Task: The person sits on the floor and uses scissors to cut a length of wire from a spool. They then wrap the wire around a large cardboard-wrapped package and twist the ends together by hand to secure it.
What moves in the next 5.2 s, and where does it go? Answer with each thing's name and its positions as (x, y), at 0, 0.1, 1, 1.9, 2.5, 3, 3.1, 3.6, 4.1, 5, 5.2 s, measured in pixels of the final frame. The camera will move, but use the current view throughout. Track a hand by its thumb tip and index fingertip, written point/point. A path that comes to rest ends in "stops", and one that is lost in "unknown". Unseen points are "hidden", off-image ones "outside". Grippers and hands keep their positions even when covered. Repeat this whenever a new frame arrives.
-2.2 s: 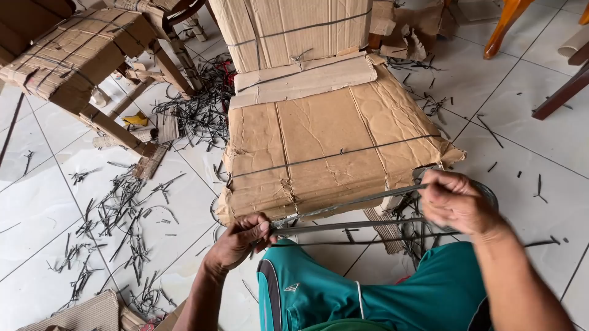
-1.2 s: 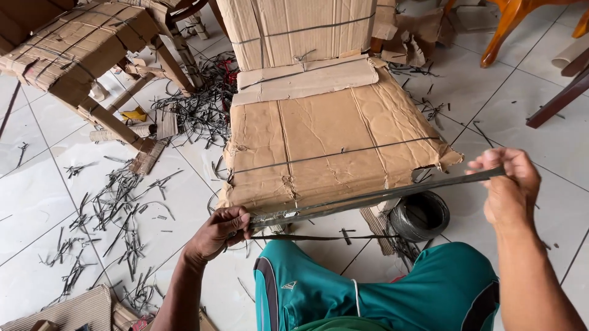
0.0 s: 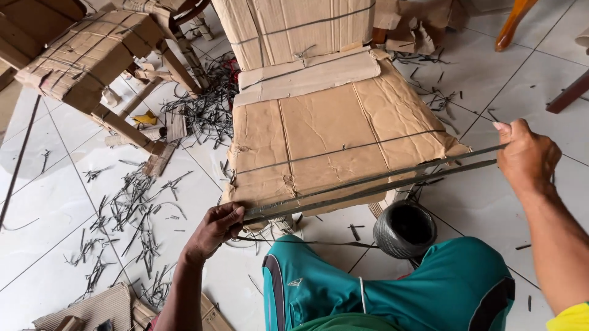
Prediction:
dark grey plastic twine length: (373, 184) (370, 184) (364, 178) (353, 189) (369, 185) (414, 236) (415, 243) (387, 220) (423, 217) (410, 226) (396, 221)
left hand: (243, 210)/(237, 224) (244, 209)/(239, 221) (228, 208)/(229, 209) (231, 209)/(232, 214) (212, 215)/(230, 218) (281, 246)/(284, 245) (296, 248)/(294, 248) (379, 235)/(372, 239) (422, 226)/(413, 231) (405, 221)/(406, 221) (393, 222)/(396, 220)
right hand: (508, 128)/(506, 131) (495, 127)/(510, 141) (492, 121)/(487, 137) (506, 122)/(466, 149) (528, 113)/(503, 141) (535, 203)/(531, 197) (514, 213)/(523, 208) (394, 238)/(395, 216) (420, 233)/(431, 210) (477, 231)/(461, 224) (552, 262)/(531, 252)

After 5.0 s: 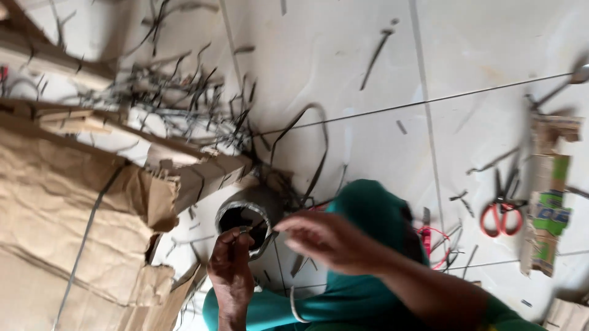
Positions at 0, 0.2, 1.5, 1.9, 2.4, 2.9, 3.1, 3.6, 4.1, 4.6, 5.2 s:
dark grey plastic twine length: (253, 235) (239, 241) (221, 326) outside outside outside outside outside outside outside outside
pink utility knife with red cord: (426, 234) (426, 236) (425, 248) (431, 238) (368, 301) outside (308, 321) (271, 323) (266, 329) (290, 261) (354, 227)
left hand: (244, 238)/(244, 236) (236, 248)/(238, 241) outside/(222, 323) outside outside outside outside outside outside outside outside
right hand: (288, 242)/(275, 232) (375, 179)/(355, 172) (435, 246)/(434, 245) (439, 239)/(442, 240) (367, 305)/(359, 288) outside (329, 324)/(342, 328) (282, 328)/(295, 317) outside/(288, 320) (291, 279)/(298, 249) (352, 223)/(360, 210)

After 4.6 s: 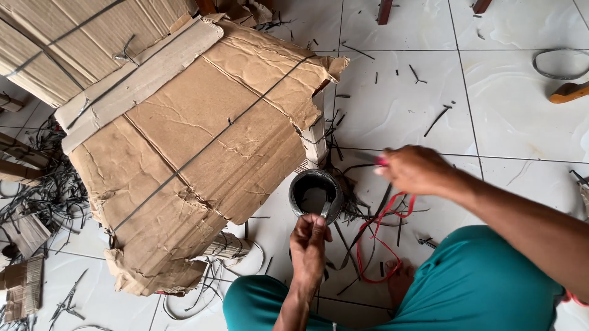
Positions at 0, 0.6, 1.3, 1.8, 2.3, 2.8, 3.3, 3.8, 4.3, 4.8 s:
dark grey plastic twine length: (325, 210) (271, 213) (273, 218) (302, 226) (259, 229) (258, 225) (279, 215) (276, 209) (261, 227) (276, 214)
spool of dark grey twine: (316, 195) (316, 195) (335, 195) (484, 171) (470, 181) stops
pink utility knife with red cord: (379, 161) (413, 221) hidden hidden hidden hidden hidden hidden hidden hidden
left hand: (322, 217)/(325, 226) (272, 223)/(274, 224) (271, 229)/(277, 231) (280, 225)/(285, 228) (190, 237)/(193, 234) (251, 226)/(264, 222) (282, 226)/(294, 236) (259, 216)/(265, 214) (258, 215)/(276, 214) (283, 215)/(296, 236)
right hand: (378, 171)/(384, 161) (412, 214)/(419, 211) (356, 210)/(355, 206) (480, 191)/(488, 180) (318, 238)/(341, 231) (276, 241)/(290, 251) (281, 211)/(281, 212) (292, 205)/(288, 209) (281, 209)/(277, 206) (277, 209)/(280, 212)

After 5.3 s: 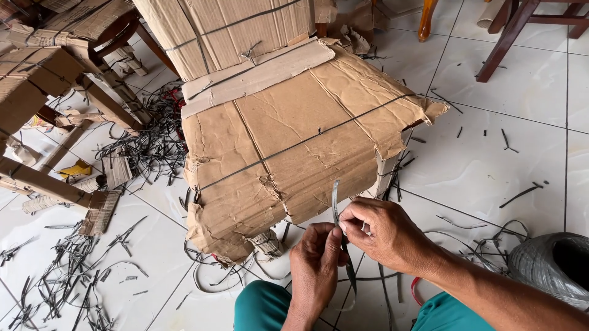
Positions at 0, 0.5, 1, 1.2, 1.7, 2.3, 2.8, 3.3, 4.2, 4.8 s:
dark grey plastic twine length: (341, 232) (337, 236) (336, 237) (334, 232) (342, 236) (336, 232) (341, 232) (340, 234) (338, 236) (332, 219)
left hand: (339, 230)/(340, 236) (330, 234)/(337, 234) (330, 232)/(338, 237) (329, 232)/(333, 238) (336, 238)/(340, 241) (329, 230)/(333, 234) (326, 227)/(325, 229) (329, 225)/(333, 225) (330, 233)/(337, 241) (318, 232)/(323, 236)
right hand: (347, 224)/(351, 229) (349, 227)/(351, 230) (350, 232)/(350, 236) (354, 235)/(351, 235) (344, 225)/(347, 229) (347, 226)/(349, 232) (344, 226)/(348, 230) (342, 225)/(347, 230) (340, 229)/(344, 227) (351, 212)/(347, 213)

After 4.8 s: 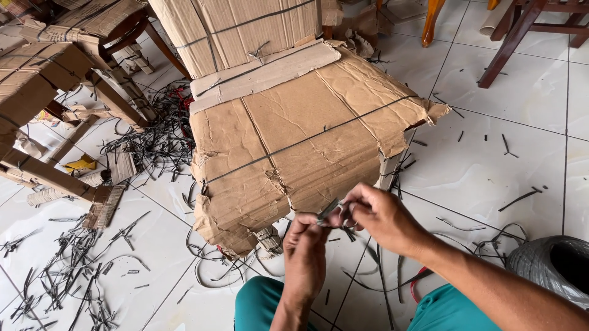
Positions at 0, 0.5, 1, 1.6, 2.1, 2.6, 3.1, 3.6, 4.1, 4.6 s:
dark grey plastic twine length: (333, 213) (376, 221) (382, 215) (351, 244) (337, 241) (345, 240) (351, 248) (347, 228) (342, 229) (340, 232)
left hand: (320, 224)/(324, 228) (321, 294)/(318, 290) (404, 243)/(396, 219) (354, 229)/(367, 243) (326, 224)/(344, 235) (305, 229)/(318, 230) (346, 244)/(337, 254) (346, 238)/(350, 253) (333, 235)/(334, 231) (322, 231)/(325, 228)
right hand: (352, 207)/(348, 209) (408, 154)/(405, 151) (378, 172)/(374, 169) (423, 163)/(425, 145) (344, 226)/(360, 235) (354, 216)/(362, 230) (360, 247)/(377, 246) (357, 228)/(340, 216) (352, 219)/(345, 226) (353, 244)/(364, 257)

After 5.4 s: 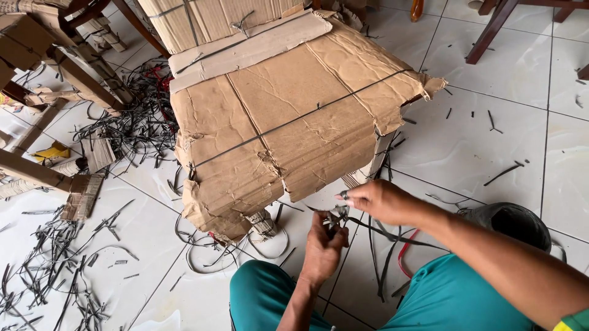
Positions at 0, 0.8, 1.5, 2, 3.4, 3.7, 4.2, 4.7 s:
dark grey plastic twine length: (339, 213) (336, 212) (339, 216) (340, 215) (366, 196) (361, 220) (350, 216) (350, 218)
left hand: (341, 226)/(334, 220) (314, 216)/(308, 215) (311, 214)/(308, 209) (317, 220)/(313, 218) (320, 208)/(324, 215) (378, 240)/(369, 226) (357, 233)/(354, 227) (358, 233)/(354, 221)
right hand: (349, 202)/(344, 200) (354, 222)/(377, 224) (354, 229)/(359, 221) (375, 210)/(360, 194) (393, 194)/(393, 183) (371, 224)/(368, 222) (369, 225)/(363, 227) (370, 228)/(357, 226)

